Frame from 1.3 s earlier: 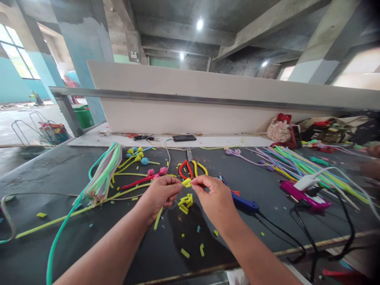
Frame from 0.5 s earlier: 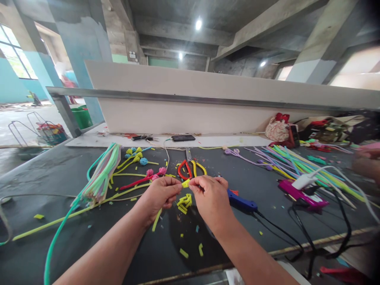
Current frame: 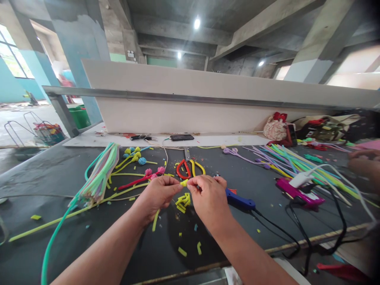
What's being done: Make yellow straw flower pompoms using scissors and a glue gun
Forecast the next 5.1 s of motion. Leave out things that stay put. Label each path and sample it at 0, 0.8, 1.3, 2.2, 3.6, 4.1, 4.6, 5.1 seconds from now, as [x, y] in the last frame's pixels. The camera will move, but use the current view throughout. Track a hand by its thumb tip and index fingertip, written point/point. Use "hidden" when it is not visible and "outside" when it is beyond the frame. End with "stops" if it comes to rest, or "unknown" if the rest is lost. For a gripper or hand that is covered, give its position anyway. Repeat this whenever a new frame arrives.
yellow straw stem with bud: [183, 183] [182, 182] [184, 183] [184, 186] [182, 180] [178, 177] [181, 177] [181, 179]
right hand: [192, 183]/[190, 188] [198, 174]/[197, 181] [188, 184]/[188, 185] [193, 183]/[185, 176] [191, 177]/[186, 178] [186, 196]/[181, 197] [189, 191]/[182, 191] [189, 191]/[180, 190]

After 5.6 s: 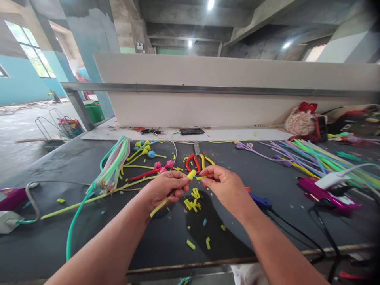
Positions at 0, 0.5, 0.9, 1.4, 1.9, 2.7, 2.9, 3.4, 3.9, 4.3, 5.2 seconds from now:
yellow straw stem with bud: [191, 175] [194, 181] [193, 183] [194, 185] [193, 185] [194, 184] [196, 184] [195, 183] [195, 184] [193, 186] [196, 185]
left hand: [192, 180]/[186, 184] [196, 184]/[190, 189] [196, 186]/[189, 191] [196, 190]/[189, 193] [197, 187]/[188, 193] [198, 186]/[191, 183] [197, 189]/[193, 189] [194, 185]/[188, 192] [198, 182]/[195, 186] [195, 185]/[193, 188] [194, 187]/[194, 192]
right hand: [201, 180]/[199, 178] [201, 182]/[200, 185] [200, 183]/[200, 187] [199, 185]/[201, 188] [198, 185]/[199, 186] [198, 180]/[198, 180] [198, 180]/[198, 179] [199, 179]/[193, 176] [198, 180]/[195, 181] [197, 182]/[195, 183] [197, 183]/[199, 181]

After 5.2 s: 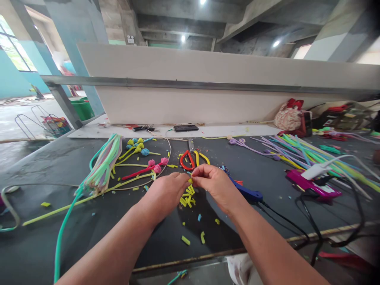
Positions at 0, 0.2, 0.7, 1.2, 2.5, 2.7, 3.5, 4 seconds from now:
yellow straw stem with bud: [191, 181] [192, 182] [190, 178] [191, 182] [191, 186] [190, 190] [188, 182] [183, 175]
left hand: [189, 183]/[189, 188] [189, 186]/[187, 193] [191, 182]/[191, 191] [196, 184]/[191, 195] [194, 186]/[186, 200] [194, 188]/[184, 202] [190, 182]/[183, 188] [186, 174]/[184, 182]
right hand: [191, 179]/[193, 177] [193, 181]/[195, 178] [194, 175]/[189, 171] [192, 179]/[192, 180] [192, 184]/[194, 185] [191, 187]/[193, 187] [191, 176]/[191, 178] [194, 191]/[195, 193]

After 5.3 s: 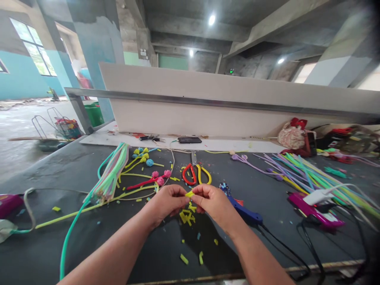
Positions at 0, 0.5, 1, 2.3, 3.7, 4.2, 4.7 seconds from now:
yellow straw stem with bud: [189, 195] [189, 196] hidden [194, 193] [190, 211] [188, 213] [188, 214]
yellow pompom flower sprig: [142, 158] [142, 158] [142, 158] [146, 152] hidden [144, 146] [144, 148]
left hand: [193, 199]/[187, 202] [183, 199]/[187, 200] [183, 197]/[187, 201] [153, 153]/[151, 152] unknown
right hand: [191, 197]/[192, 195] [187, 196]/[188, 194] [186, 195]/[188, 195] [200, 179]/[197, 184] [188, 188]/[185, 195] stops

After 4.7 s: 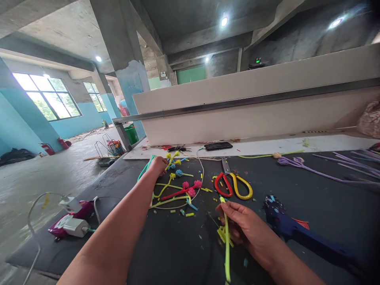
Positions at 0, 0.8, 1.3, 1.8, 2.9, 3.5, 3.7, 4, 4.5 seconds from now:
yellow straw stem with bud: [227, 234] [214, 227] [211, 195] [215, 201] [216, 197] stops
blue glue gun: [303, 235] [303, 235] [303, 235] [285, 220] [279, 231] [266, 234] [273, 229] [268, 232] [272, 230]
yellow pompom flower sprig: [172, 161] [171, 177] stops
left hand: [170, 161]/[168, 160] [230, 203]/[226, 209] [212, 198]/[206, 202] [215, 203]/[210, 207] [214, 200]/[210, 203] [214, 200]/[211, 204] [214, 199]/[210, 204] [213, 197]/[209, 204] [214, 198]/[210, 207]
right hand: [219, 203]/[218, 212] [224, 204]/[223, 208] [296, 203]/[289, 192] [308, 236]/[293, 218] [256, 236]/[264, 236] [245, 238]/[252, 241] [249, 232]/[254, 234] [246, 234]/[252, 237] [246, 232]/[252, 236]

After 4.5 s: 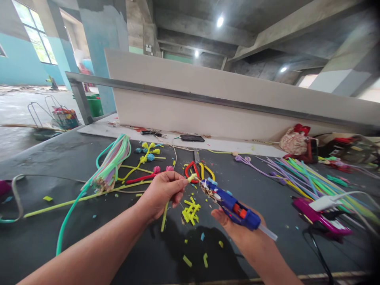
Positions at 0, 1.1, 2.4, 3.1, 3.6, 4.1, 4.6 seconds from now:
blue glue gun: [232, 207] [235, 207] [245, 206] [248, 207] [241, 211] [245, 205] [245, 206]
left hand: [189, 180]/[183, 189] [189, 181]/[185, 194] [190, 187]/[182, 187] [187, 188]/[184, 192] [186, 192]/[181, 194] [188, 194]/[182, 197] [184, 187]/[183, 195]
right hand: [211, 210]/[214, 213] [212, 211]/[214, 215] [221, 208]/[226, 216] [225, 212]/[227, 227] [215, 220]/[222, 234] [222, 211]/[225, 224] [223, 210]/[226, 225]

